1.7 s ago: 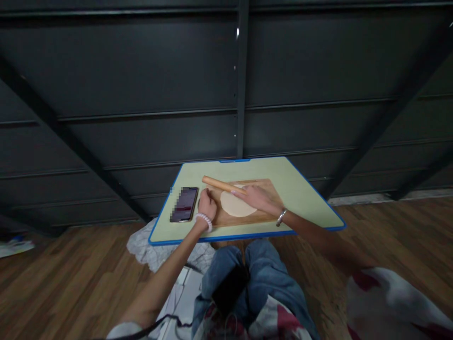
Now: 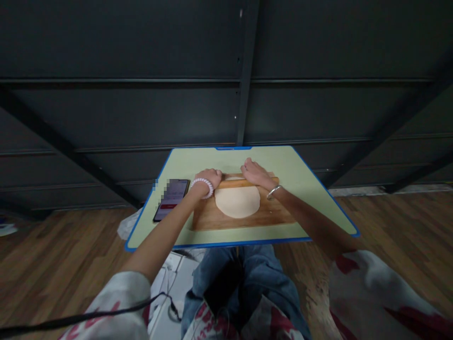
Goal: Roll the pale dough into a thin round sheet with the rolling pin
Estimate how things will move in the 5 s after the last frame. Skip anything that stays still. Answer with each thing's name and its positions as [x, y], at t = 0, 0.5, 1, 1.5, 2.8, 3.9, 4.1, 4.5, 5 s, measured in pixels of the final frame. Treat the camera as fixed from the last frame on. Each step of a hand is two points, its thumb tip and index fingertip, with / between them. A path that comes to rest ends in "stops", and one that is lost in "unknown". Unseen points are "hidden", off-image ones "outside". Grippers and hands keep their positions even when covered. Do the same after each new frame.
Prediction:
left hand: [219, 171]/[214, 178] [222, 177]/[217, 182] [223, 181]/[219, 184] [224, 184]/[220, 186] [223, 174]/[220, 179] [230, 169]/[227, 169] [231, 173]/[228, 169] [234, 180]/[231, 177] [237, 182]/[233, 177]
right hand: [244, 166]/[245, 165] [245, 167]/[247, 174] [247, 175]/[249, 179] [247, 178]/[249, 181] [240, 172]/[244, 178] [245, 161]/[247, 163] [247, 163]/[249, 165] [252, 172]/[252, 174] [254, 197]/[256, 185]

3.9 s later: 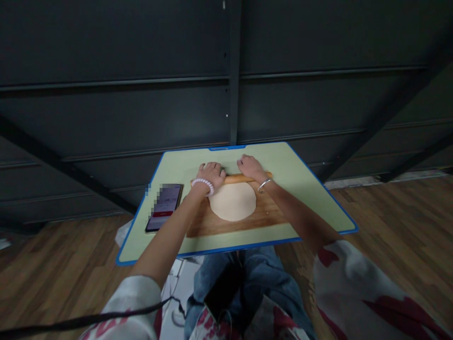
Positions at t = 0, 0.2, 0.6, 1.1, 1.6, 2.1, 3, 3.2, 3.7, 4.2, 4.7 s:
wooden rolling pin: [232, 178] [233, 179] [234, 186] [235, 191] [236, 185] [236, 185] [236, 183] [236, 181] [238, 188] [239, 195] [235, 192]
left hand: [224, 170]/[221, 170] [225, 174]/[223, 171] [229, 182]/[226, 179] [232, 184]/[228, 178] [234, 176]/[231, 178] [235, 178]/[232, 177] [243, 174]/[236, 174] [243, 173]/[236, 173] [242, 179]/[238, 176] [241, 181]/[236, 177] [240, 184]/[234, 182]
right hand: [240, 160]/[242, 162] [242, 163]/[244, 164] [246, 172]/[247, 174] [250, 198]/[251, 185] [254, 173]/[255, 170] [257, 178]/[256, 173] [259, 171]/[261, 169] [258, 165]/[260, 166] [260, 198]/[262, 187] [245, 223]/[251, 204] [256, 194]/[265, 180]

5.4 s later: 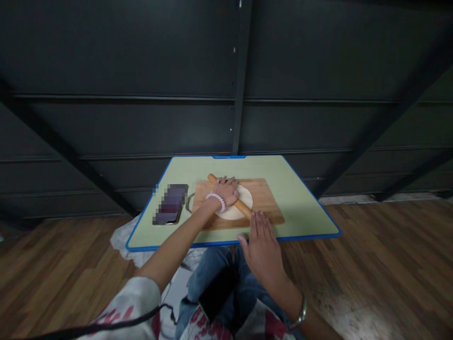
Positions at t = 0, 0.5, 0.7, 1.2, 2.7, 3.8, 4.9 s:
wooden rolling pin: [234, 200] [235, 195] [234, 192] [237, 193] [230, 201] [234, 210] [231, 215]
left hand: [236, 190]/[237, 182] [242, 189]/[243, 182] [243, 187]/[241, 181] [241, 184]/[241, 180] [228, 201]/[230, 191] [227, 188]/[227, 184] [226, 218]/[227, 203]
right hand: [242, 233]/[253, 214] [261, 193]/[263, 184] [261, 179]/[261, 174] [261, 206]/[262, 195] [257, 196]/[260, 188] [256, 236]/[250, 217] [269, 211]/[264, 200]

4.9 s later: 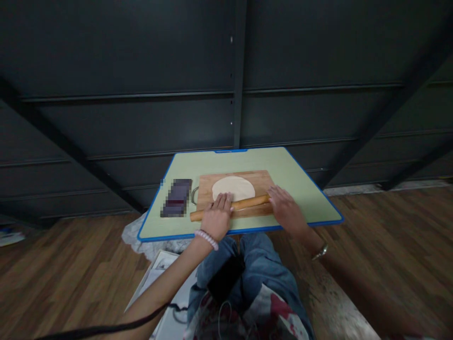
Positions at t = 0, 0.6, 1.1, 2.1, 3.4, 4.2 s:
wooden rolling pin: [234, 206] [227, 211] [217, 194] [224, 200] [227, 181] [228, 201]
left hand: [229, 209]/[230, 195] [237, 210]/[226, 193] [217, 188]/[208, 181] [233, 215]/[231, 197] [225, 168]/[221, 164] [234, 221]/[225, 198]
right hand: [271, 200]/[266, 191] [241, 187]/[240, 176] [212, 164]/[213, 167] [251, 210]/[254, 194] [242, 167]/[244, 169] [247, 205]/[245, 196]

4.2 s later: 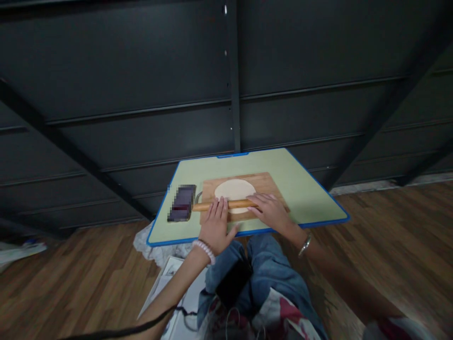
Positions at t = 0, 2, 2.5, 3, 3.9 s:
wooden rolling pin: [231, 204] [266, 174] stops
pale round dough sheet: [235, 195] [239, 181] [231, 194] hidden hidden
left hand: [237, 224]/[228, 201] [232, 171]/[234, 175] [220, 188]/[223, 185] unknown
right hand: [250, 207]/[247, 199] [269, 175]/[266, 183] [268, 176]/[266, 184] [268, 176]/[267, 184] [270, 176]/[267, 179]

